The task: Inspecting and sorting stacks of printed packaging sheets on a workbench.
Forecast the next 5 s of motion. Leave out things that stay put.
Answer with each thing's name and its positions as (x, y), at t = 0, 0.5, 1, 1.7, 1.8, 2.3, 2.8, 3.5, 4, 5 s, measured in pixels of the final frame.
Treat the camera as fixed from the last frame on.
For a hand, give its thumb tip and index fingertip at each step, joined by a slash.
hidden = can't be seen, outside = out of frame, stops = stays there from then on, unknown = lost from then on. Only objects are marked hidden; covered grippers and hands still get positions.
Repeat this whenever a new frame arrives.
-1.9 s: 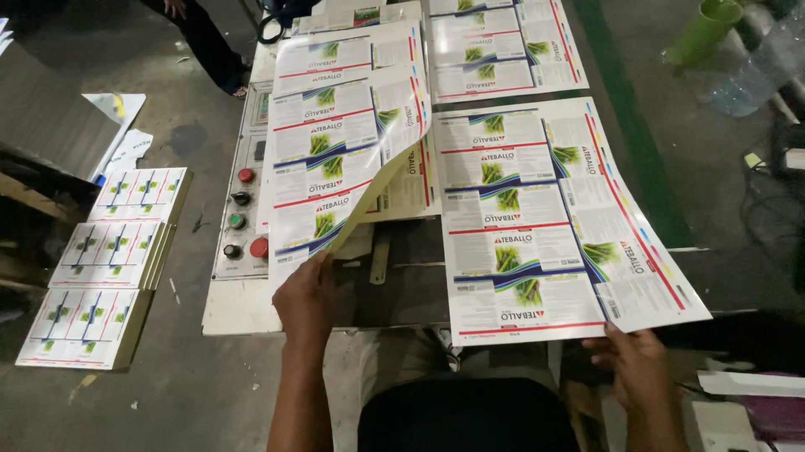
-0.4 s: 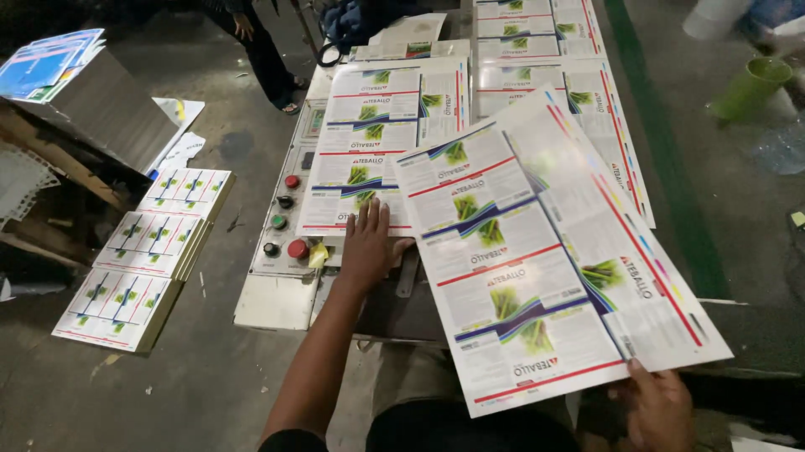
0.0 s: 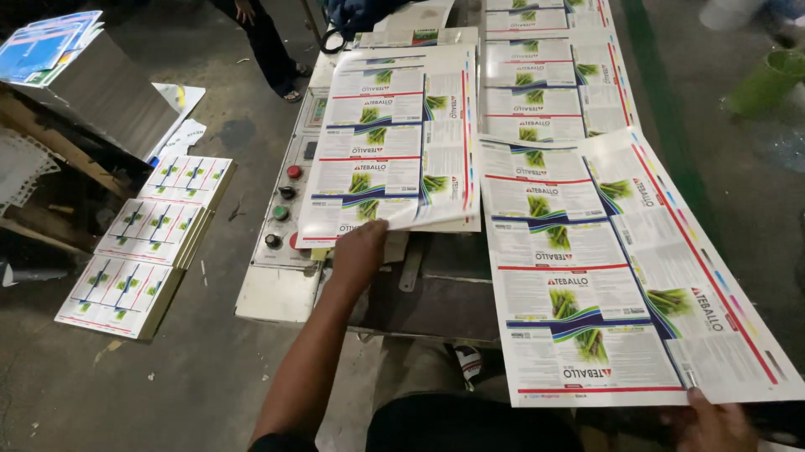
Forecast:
printed TEBALLO packaging sheet: (604, 264) (609, 259) (589, 234) outside stops
printed TEBALLO packaging sheet: (392, 144) (388, 160) (380, 172) (408, 182) (436, 188) (485, 220) (579, 239) (595, 254) (590, 222) (571, 89)
printed TEBALLO packaging sheet: hidden (409, 62) (409, 62) (409, 62) (409, 62) (409, 62) (409, 62) (379, 155) (402, 166) (427, 204)
left hand: (381, 237)/(384, 222) (378, 237)/(376, 228) (376, 252)/(374, 249) (408, 268)/(414, 249) (434, 281)/(445, 261) (461, 296)/(464, 269) (405, 235)/(393, 208) (375, 231)/(374, 224) (380, 248)/(380, 245) (464, 299)/(467, 282)
right hand: (692, 392)/(693, 369) (681, 387)/(680, 374) (644, 350)/(642, 342) (595, 328)/(595, 310) (564, 328)/(560, 309) (562, 327)/(556, 319) (673, 358)/(673, 327) (683, 384)/(678, 367) (651, 350)/(647, 341) (516, 314)/(510, 300)

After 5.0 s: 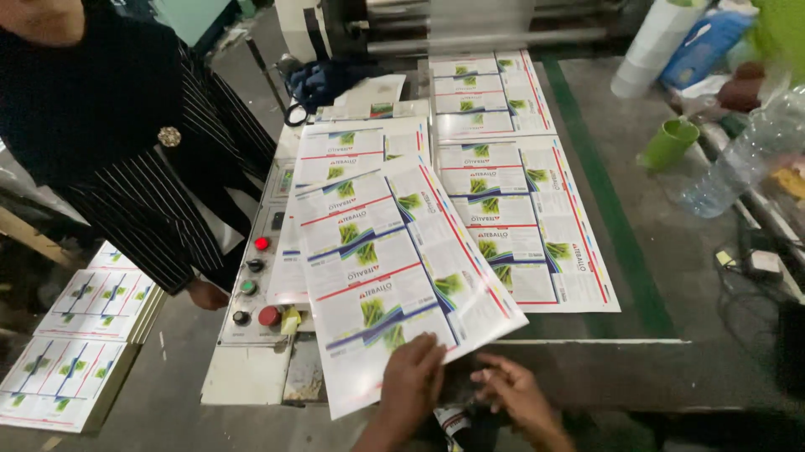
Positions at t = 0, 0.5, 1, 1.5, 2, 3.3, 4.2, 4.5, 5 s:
printed TEBALLO packaging sheet: (396, 276) (408, 283) (459, 285) (543, 285) (532, 278) (497, 121) stops
printed TEBALLO packaging sheet: (352, 151) (352, 151) (352, 151) (366, 205) (363, 209) (427, 249) (549, 266) (540, 258) (524, 243)
printed TEBALLO packaging sheet: hidden hidden hidden hidden hidden (344, 167) (359, 213) (358, 216) (354, 222)
left hand: (437, 362)/(438, 345) (463, 395)/(464, 370) (399, 317)/(398, 294) (359, 302)/(360, 284) (360, 290)/(357, 286) (457, 374)/(461, 352) (357, 279)/(356, 273) stops
right hand: (488, 371)/(481, 357) (499, 364)/(493, 357) (561, 360)/(558, 353) (639, 395)/(637, 383) (609, 398)/(609, 389) (484, 354)/(480, 349) (614, 404)/(615, 394) (606, 402)/(607, 391) (586, 378)/(588, 369)

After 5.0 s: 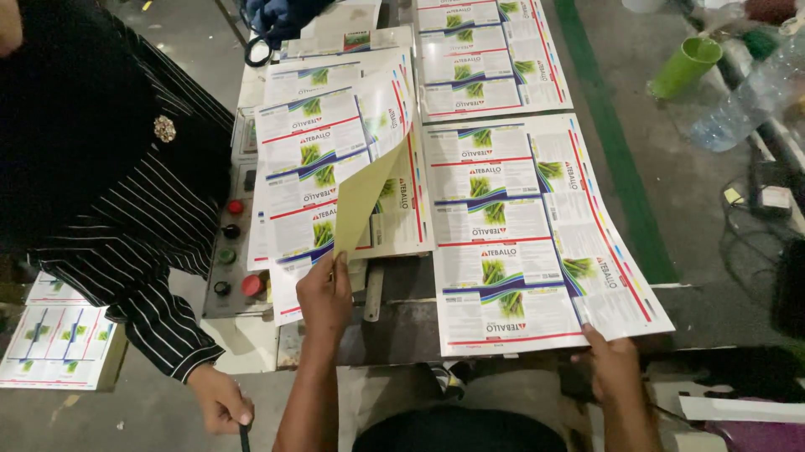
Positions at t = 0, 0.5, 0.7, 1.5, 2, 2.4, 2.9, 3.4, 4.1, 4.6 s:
printed TEBALLO packaging sheet: (531, 229) (495, 79) (495, 79) (495, 79) (495, 79) (495, 79) (495, 79) (495, 79) (495, 79) hidden
printed TEBALLO packaging sheet: (330, 188) (332, 193) (369, 221) (502, 231) (548, 241) (545, 243) (531, 231) (494, 81) stops
printed TEBALLO packaging sheet: (327, 78) (327, 78) (327, 78) (327, 78) (333, 169) (335, 186) (337, 193) (353, 200) (460, 247) (545, 249)
printed TEBALLO packaging sheet: hidden hidden hidden hidden hidden (327, 80) (327, 80) (327, 80) (327, 80) (339, 176)
left hand: (342, 254)/(341, 249) (357, 269)/(356, 253) (418, 296)/(422, 278) (378, 265)/(359, 235) (346, 236)/(345, 232) (356, 261)/(355, 259) (359, 263)/(358, 259) (393, 282)/(391, 268) (379, 270)/(376, 253) (365, 266)/(361, 250)
right hand: (587, 327)/(589, 317) (574, 322)/(573, 307) (525, 324)/(518, 308) (597, 323)/(595, 313) (636, 352)/(635, 342) (623, 361)/(622, 350) (595, 338)/(593, 331) (572, 333)/(573, 316) (560, 325)/(554, 317) (629, 352)/(629, 340)

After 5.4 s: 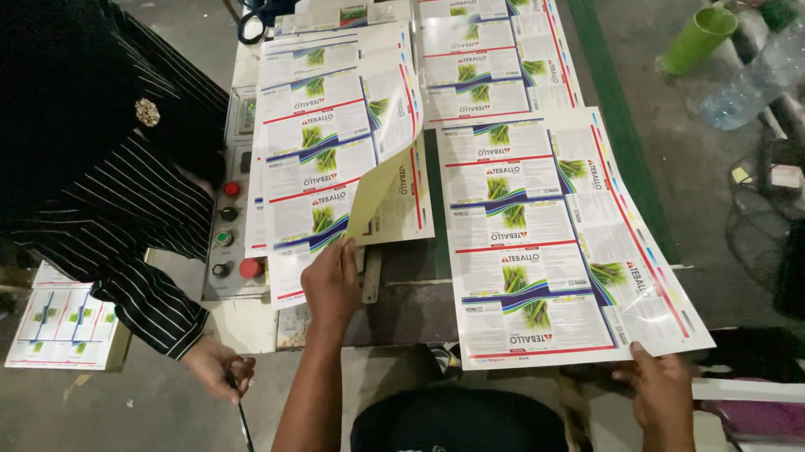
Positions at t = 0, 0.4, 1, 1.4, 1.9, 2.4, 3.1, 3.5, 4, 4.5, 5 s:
printed TEBALLO packaging sheet: (553, 232) (534, 220) (505, 46) (505, 46) (505, 46) (505, 46) (505, 46) (505, 46) (505, 46) (505, 46) hidden
printed TEBALLO packaging sheet: (337, 176) (338, 176) (341, 182) (414, 215) (500, 218) (552, 233) (543, 235) (535, 201) (502, 53) stops
printed TEBALLO packaging sheet: (327, 56) (327, 56) (327, 56) (327, 56) (327, 56) (329, 147) (344, 175) (343, 186) (382, 214) (460, 231) (544, 233)
left hand: (350, 242)/(348, 241) (352, 244)/(352, 244) (372, 264)/(372, 245) (467, 318)/(465, 293) (378, 243)/(363, 217) (355, 234)/(352, 225) (356, 254)/(354, 248) (357, 256)/(356, 249) (433, 290)/(432, 274) (410, 271)/(408, 253) (370, 258)/(360, 235)
right hand: (635, 345)/(635, 336) (606, 327)/(605, 317) (575, 304)/(575, 288) (488, 308)/(480, 303) (598, 314)/(597, 304) (634, 342)/(634, 330) (617, 344)/(614, 336) (595, 300)/(593, 292) (525, 312)/(521, 294) (554, 304)/(549, 296) (635, 332)/(635, 321)

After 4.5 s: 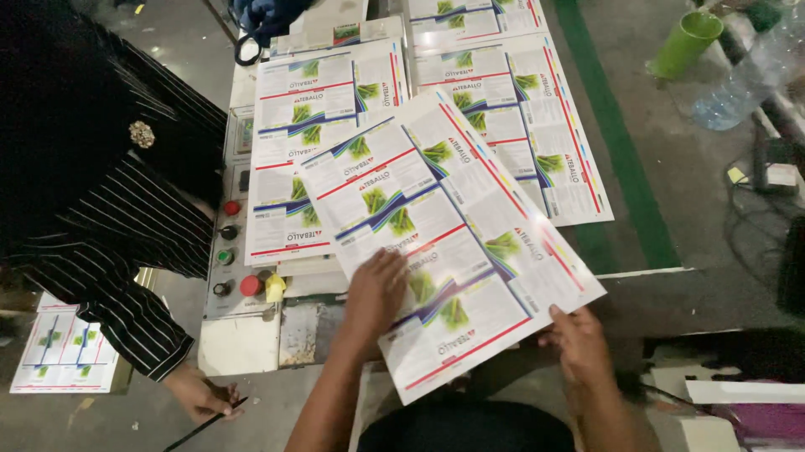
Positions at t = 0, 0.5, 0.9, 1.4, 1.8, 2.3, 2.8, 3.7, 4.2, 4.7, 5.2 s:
printed TEBALLO packaging sheet: (440, 239) (532, 239) (541, 235) (532, 236) (518, 215) (472, 80) stops
printed TEBALLO packaging sheet: (314, 126) (314, 126) (328, 156) (331, 173) (325, 185) (334, 202) (418, 234) (541, 236) (537, 237) (513, 210) (481, 86)
printed TEBALLO packaging sheet: hidden hidden hidden hidden (314, 71) (314, 71) (314, 71) (327, 162) (339, 172) (340, 180) (374, 210)
left hand: (408, 282)/(405, 264) (368, 270)/(358, 248) (362, 255)/(356, 240) (355, 250)/(351, 246) (348, 260)/(345, 255) (395, 281)/(395, 267) (434, 298)/(431, 280) (352, 237)/(349, 232) (357, 254)/(352, 249) (364, 260)/(360, 255) (434, 298)/(432, 287)
right hand: (553, 311)/(547, 303) (636, 336)/(635, 325) (643, 345)/(643, 333) (633, 352)/(632, 342) (607, 321)/(603, 314) (573, 316)/(576, 299) (523, 313)/(516, 311) (642, 349)/(643, 338) (635, 356)/(633, 347) (603, 318)/(599, 313) (581, 319)/(581, 303)

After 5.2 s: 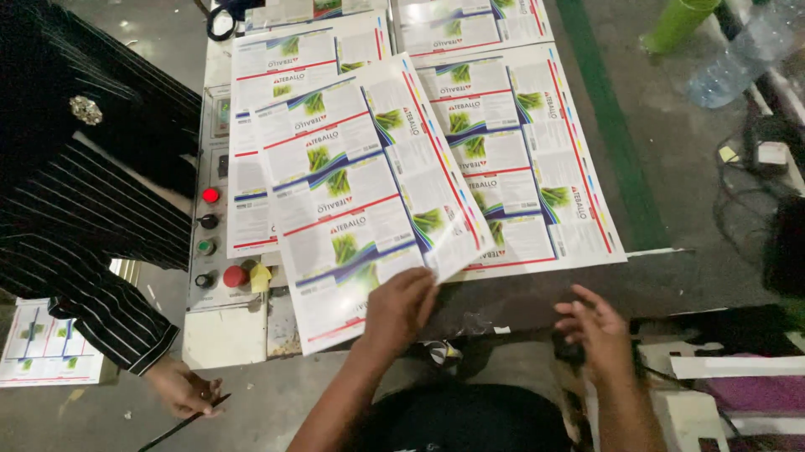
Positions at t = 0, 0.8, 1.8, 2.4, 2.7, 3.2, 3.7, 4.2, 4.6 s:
printed TEBALLO packaging sheet: (365, 198) (504, 226) (540, 230) (516, 201) (475, 60) stops
printed TEBALLO packaging sheet: (296, 63) (296, 63) (326, 154) (326, 161) (331, 162) (396, 207) (498, 206) (544, 226) (543, 228)
printed TEBALLO packaging sheet: hidden hidden (306, 60) (306, 60) (306, 60) (306, 60) (306, 60) (316, 140) (346, 145)
left hand: (428, 287)/(427, 276) (373, 245)/(350, 216) (340, 237)/(339, 236) (343, 243)/(340, 238) (350, 250)/(348, 243) (468, 317)/(464, 299) (368, 241)/(355, 219) (339, 231)/(339, 226) (342, 231)/(339, 227)
right hand: (576, 305)/(576, 288) (614, 308)/(612, 296) (635, 343)/(634, 333) (598, 307)/(595, 300) (596, 302)/(602, 287) (489, 310)/(483, 299) (605, 315)/(604, 305) (636, 336)/(637, 321) (629, 342)/(627, 333)

